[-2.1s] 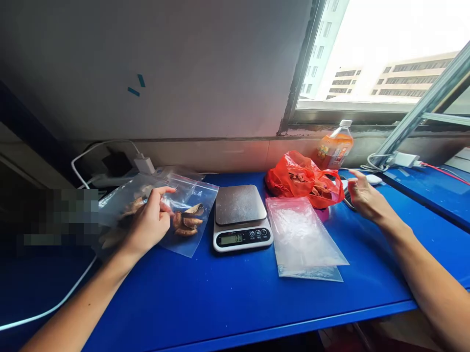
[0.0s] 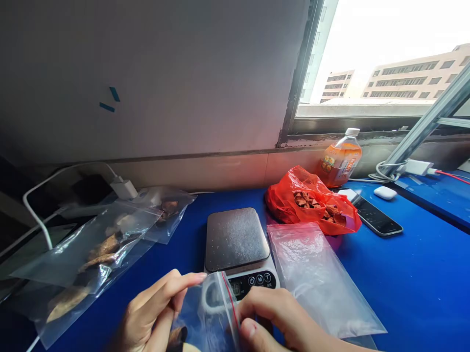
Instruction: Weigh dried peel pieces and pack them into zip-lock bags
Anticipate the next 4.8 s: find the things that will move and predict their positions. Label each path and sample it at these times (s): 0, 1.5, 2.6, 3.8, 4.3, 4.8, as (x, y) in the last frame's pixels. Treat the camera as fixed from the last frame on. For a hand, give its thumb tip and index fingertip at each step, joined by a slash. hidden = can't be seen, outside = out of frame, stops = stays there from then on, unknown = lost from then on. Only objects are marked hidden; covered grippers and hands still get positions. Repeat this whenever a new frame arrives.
zip-lock bag for curled peel pieces: (206, 321) outside outside (165, 328) (196, 286) (272, 210)
left hand: (173, 290)/(203, 281) (206, 351)/outside outside outside (139, 341)/outside unknown
right hand: (235, 332)/(235, 340) (218, 350)/outside outside outside/(211, 317) (251, 301)/(260, 272) (305, 235)/(312, 222)

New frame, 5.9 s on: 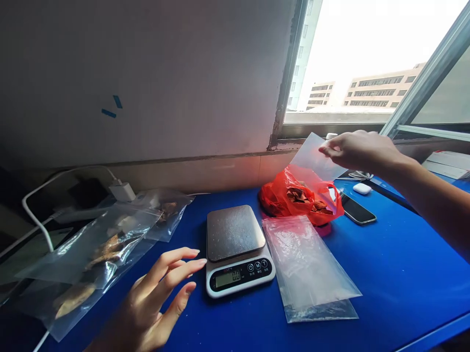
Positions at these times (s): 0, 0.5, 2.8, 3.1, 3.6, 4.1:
zip-lock bag for curled peel pieces: (316, 164) (356, 162) (219, 313) outside outside (206, 306)
left hand: (183, 283)/(201, 269) (188, 270)/(206, 237) (184, 274)/(168, 291) (205, 303)/(192, 322) (207, 298)/(190, 322) (191, 302)/(180, 323)
right hand: (318, 151)/(332, 158) (379, 163)/(338, 176) (245, 245)/(243, 218) (219, 283)/(204, 274) (209, 298)/(189, 307) (234, 272)/(219, 280)

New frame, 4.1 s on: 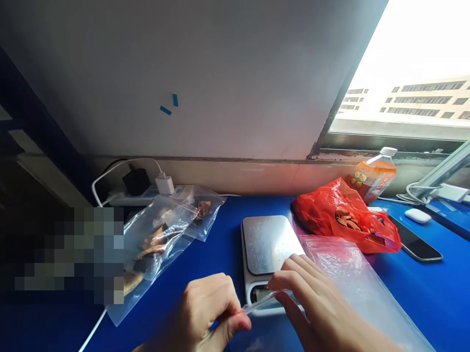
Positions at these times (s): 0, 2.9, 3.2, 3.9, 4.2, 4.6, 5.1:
zip-lock bag for curled peel pieces: (272, 328) (370, 300) (376, 301) stops
zip-lock bag for long peel pieces: (154, 240) (154, 240) (154, 240) (159, 236) (162, 240) outside outside
right hand: (288, 290)/(275, 296) (347, 260)/(351, 246) (350, 257)/(347, 245) (373, 237)/(368, 232) (379, 250)/(376, 246) (309, 350)/(310, 343) outside

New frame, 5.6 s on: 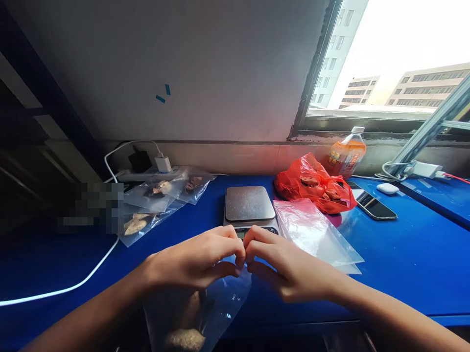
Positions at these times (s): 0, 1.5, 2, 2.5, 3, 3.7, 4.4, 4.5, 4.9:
zip-lock bag for long peel pieces: (198, 308) (393, 203) (362, 190) (329, 149) (343, 133) (235, 252) (262, 287) (260, 282) (263, 309)
left hand: (238, 272)/(236, 272) (316, 176)/(324, 172) (299, 163)/(306, 167) unknown
right hand: (252, 270)/(247, 273) (390, 220)/(413, 215) (385, 198)/(394, 189) (335, 141)/(339, 141) (393, 102)/(374, 119) (277, 196)/(286, 201) (268, 231)/(276, 227) (270, 224)/(276, 220) (245, 255)/(235, 255)

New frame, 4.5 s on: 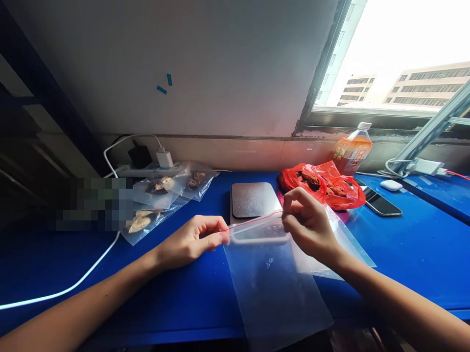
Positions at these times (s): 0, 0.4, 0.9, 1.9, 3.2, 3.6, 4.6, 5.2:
zip-lock bag for long peel pieces: (273, 279) (277, 305) (275, 313) (249, 260) (324, 232) stops
zip-lock bag of dark peel pieces: (197, 181) (197, 181) (197, 181) (197, 181) (197, 181) (199, 180) (210, 257) (207, 277)
left hand: (230, 236)/(223, 247) (238, 251)/(233, 263) (241, 256)/(235, 275) (205, 218)/(201, 236) (195, 195)/(199, 185) (204, 198)/(198, 186) (211, 212)/(212, 210) (212, 223)/(212, 226)
right hand: (283, 220)/(289, 216) (257, 251)/(247, 252) (255, 256)/(249, 272) (275, 218)/(266, 225) unknown

